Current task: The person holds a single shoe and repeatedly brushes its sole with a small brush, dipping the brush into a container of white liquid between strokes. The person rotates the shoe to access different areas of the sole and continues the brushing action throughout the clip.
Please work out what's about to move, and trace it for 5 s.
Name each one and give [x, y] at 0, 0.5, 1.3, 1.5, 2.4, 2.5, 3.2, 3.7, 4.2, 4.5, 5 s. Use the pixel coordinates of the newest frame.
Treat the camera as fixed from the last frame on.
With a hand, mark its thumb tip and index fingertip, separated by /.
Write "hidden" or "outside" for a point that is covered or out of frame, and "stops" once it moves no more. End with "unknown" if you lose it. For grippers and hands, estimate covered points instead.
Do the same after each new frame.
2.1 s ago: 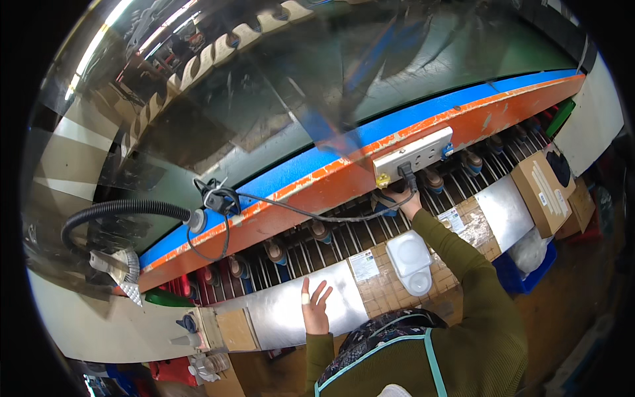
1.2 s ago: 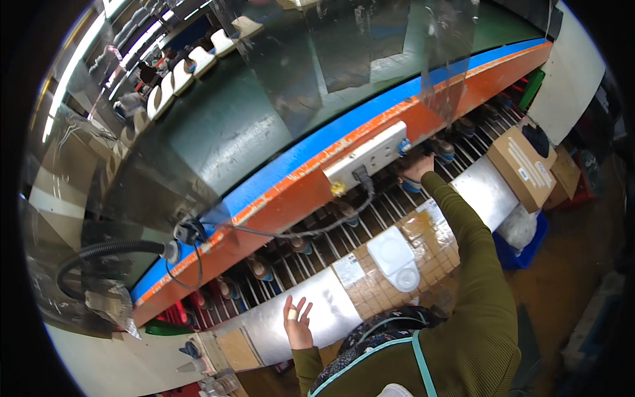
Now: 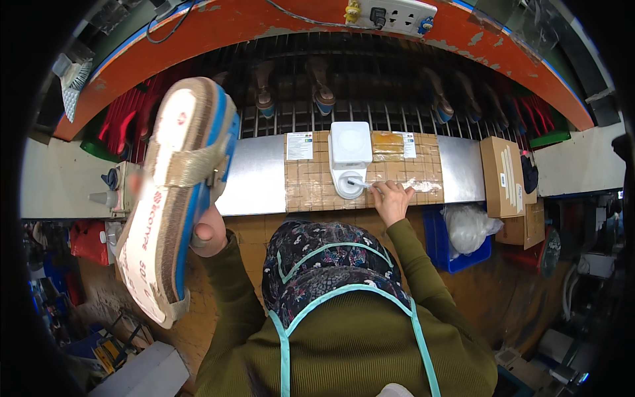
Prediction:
blue-lasted sandal with beige straps: [179, 194] [192, 201] [319, 179] [318, 182] [297, 186] [296, 186] [292, 181] [290, 173] [291, 166] [288, 164] [280, 160]
small white brush with dark bristles: [371, 186] [369, 194] [357, 144] [356, 113] [341, 138] [341, 142] [342, 156] [337, 150] [339, 131] [335, 153] [334, 195]
left hand: [200, 236]/[135, 174] [166, 182]/[201, 186] [298, 166]/[276, 127] [294, 169]/[275, 131] [310, 175]/[285, 163] [301, 172]/[282, 157] [304, 170]/[278, 159] [296, 160]/[273, 149] [294, 148]/[267, 139] [293, 151]/[268, 141] [291, 146]/[261, 130]
right hand: [373, 188]/[375, 188] [375, 192]/[375, 198] [363, 158]/[365, 143] [364, 125]/[367, 111] [356, 142]/[358, 129] [358, 146]/[359, 133] [355, 164]/[354, 153] [353, 159]/[355, 144] [353, 147]/[356, 129] [350, 161]/[351, 146] [341, 201]/[344, 187]

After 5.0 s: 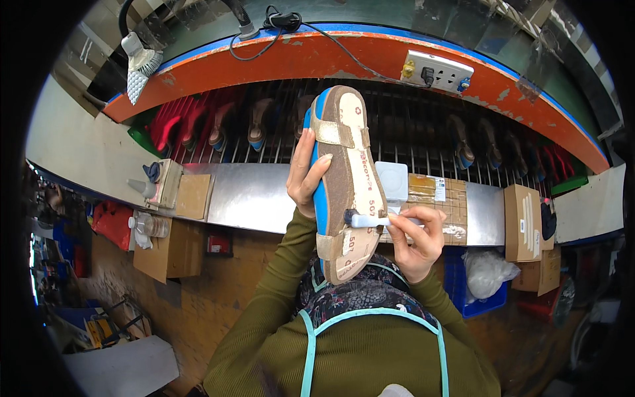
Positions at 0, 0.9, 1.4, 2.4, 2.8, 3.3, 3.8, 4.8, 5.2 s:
blue-lasted sandal with beige straps: [344, 184] [335, 186] [333, 180] [327, 176] [330, 175] [340, 172] [328, 179] [327, 184] [289, 203]
small white brush with dark bristles: [380, 220] [375, 226] [372, 197] [383, 206] [376, 226] [377, 212] [372, 224] [392, 234] [399, 229]
left hand: [349, 175]/[328, 157] [333, 174]/[323, 156] [325, 168]/[319, 150] [321, 168]/[313, 146] [332, 165]/[306, 141] [352, 168]/[324, 137] [337, 174]/[317, 140] [319, 173]/[333, 149] [231, 209]/[256, 163]
right hand: [384, 227]/[389, 214] [386, 230]/[385, 222] [383, 206]/[386, 195] [392, 216]/[394, 206] [386, 229]/[387, 221] [387, 222]/[391, 209] [384, 230]/[385, 218] [392, 235]/[398, 224] [404, 234]/[405, 234]

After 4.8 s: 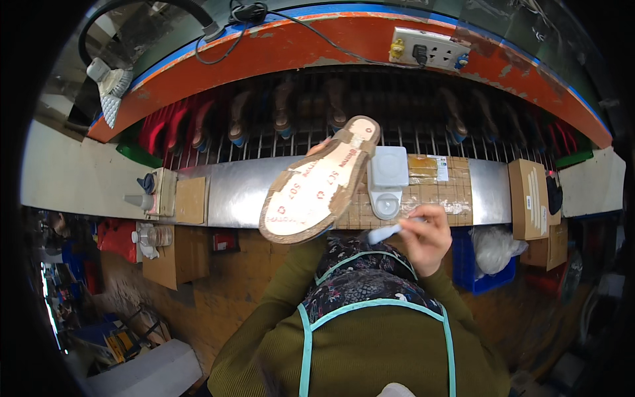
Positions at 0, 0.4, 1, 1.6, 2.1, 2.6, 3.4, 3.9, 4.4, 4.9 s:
blue-lasted sandal with beige straps: [319, 182] [283, 205] [280, 206] [368, 189] [359, 186] [356, 179] [357, 177] [355, 169] [350, 179] [339, 177]
small white brush with dark bristles: [393, 230] [401, 213] [402, 215] [397, 181] [382, 146] [382, 139] [383, 173] [386, 194] [381, 208] [371, 210]
left hand: [309, 173]/[322, 142] [223, 223]/[244, 168] [236, 203]/[281, 178] [346, 192]/[365, 168] [348, 195]/[353, 167] [334, 167]/[355, 157] [324, 150]/[358, 148] [324, 139]/[357, 137] [320, 151]/[350, 148] [306, 150]/[341, 144]
right hand: [392, 230]/[399, 219] [407, 218]/[408, 218] [406, 215]/[402, 222] [411, 192]/[417, 182] [396, 155]/[402, 144] [395, 147]/[401, 135] [393, 177]/[399, 168] [399, 197]/[405, 188] [393, 210]/[397, 201] [387, 212]/[390, 203]

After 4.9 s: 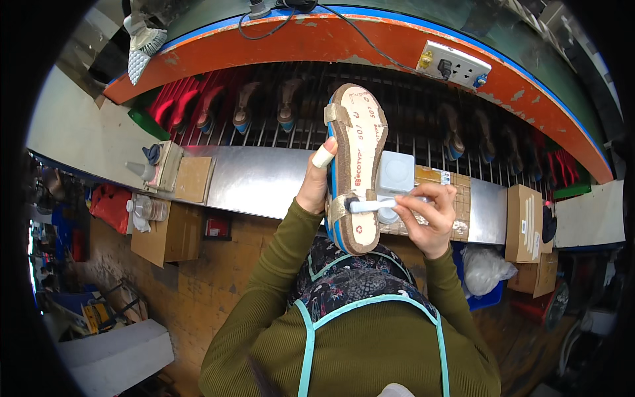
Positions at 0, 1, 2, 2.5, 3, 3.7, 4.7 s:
blue-lasted sandal with beige straps: [354, 169] [333, 153] [344, 144] [336, 172] [342, 184] [354, 184] [329, 187]
small white brush with dark bristles: [380, 204] [376, 202] [375, 216] [362, 241] [358, 236] [374, 229] [370, 204]
left hand: [329, 136]/[359, 138] [300, 140]/[319, 128] [312, 109]/[344, 107] [303, 127]/[346, 126] [305, 137]/[349, 137] [309, 139]/[361, 139] [324, 159]/[351, 161]
right hand: [394, 208]/[399, 199] [389, 212]/[395, 203] [388, 222]/[393, 210] [375, 242]/[380, 232] [369, 241]/[374, 228] [380, 232]/[387, 221] [382, 214]/[388, 205]

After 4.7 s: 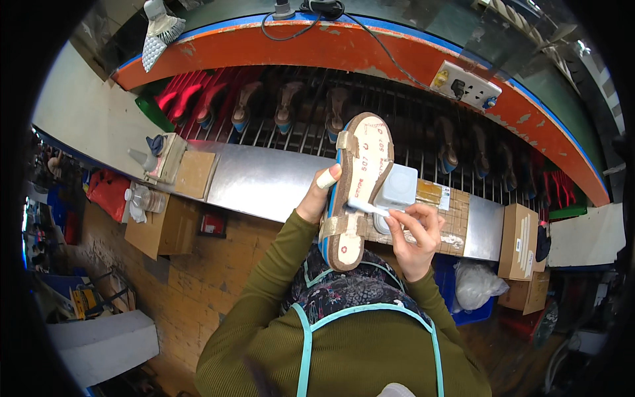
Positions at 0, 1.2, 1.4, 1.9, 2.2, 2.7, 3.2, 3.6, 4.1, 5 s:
blue-lasted sandal with beige straps: [355, 191] [389, 121] [406, 98] [413, 113] [403, 111] [387, 109] stops
blue-lasted sandal with beige straps: [447, 145] [447, 145] [447, 145] [447, 145] [447, 145] [438, 148] [441, 158] [415, 204] [397, 228] [348, 180]
small white brush with dark bristles: [376, 209] [416, 174] [429, 160] hidden hidden hidden [456, 173] [416, 192] [413, 215] [400, 225]
left hand: [335, 162]/[359, 167] [321, 133]/[337, 136] [331, 132]/[345, 138] [286, 152]/[296, 150] [277, 155]/[282, 149] [276, 158]/[281, 154] [382, 200]/[388, 181] [372, 250]/[385, 204] [333, 254]/[328, 192] [291, 186]/[252, 172]
right hand: [386, 220]/[393, 212] [380, 184]/[400, 179] [405, 162]/[415, 166] [395, 133]/[414, 129] [383, 146]/[399, 138] [425, 155]/[441, 145] [430, 207]/[454, 199] [397, 225]/[412, 215] [414, 223]/[413, 224] [403, 225]/[402, 230]

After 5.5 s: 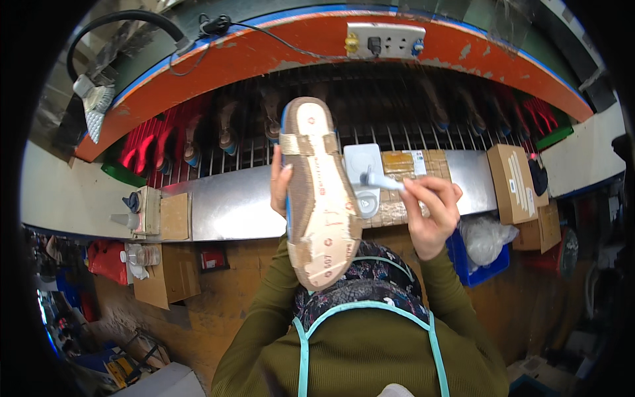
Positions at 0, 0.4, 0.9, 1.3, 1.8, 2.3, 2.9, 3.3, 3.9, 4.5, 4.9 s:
blue-lasted sandal with beige straps: [317, 194] [311, 204] [297, 202] [281, 205] [290, 209] [286, 201] [293, 197] [295, 193] [287, 182] [280, 183] [279, 184]
small white brush with dark bristles: [391, 184] [361, 179] [343, 122] [341, 144] [352, 169] [356, 195] [348, 171] [357, 194] [363, 215] [354, 209] [360, 183]
left hand: [319, 183]/[285, 156] [334, 186]/[307, 177] [327, 193]/[304, 183] [320, 193]/[300, 183] [325, 194]/[303, 184] [320, 192]/[293, 179] [321, 192]/[298, 178] [322, 186]/[300, 174] [325, 167]/[299, 150] [316, 163]/[291, 145] [315, 166]/[280, 146]
right hand: [396, 193]/[402, 180] [370, 187]/[371, 175] [353, 134]/[355, 120] [350, 152]/[352, 136] [363, 172]/[362, 160] [363, 200]/[363, 187] [360, 177]/[361, 162] [370, 198]/[369, 187] [365, 220]/[369, 207] [359, 216]/[362, 201] [369, 192]/[370, 183]

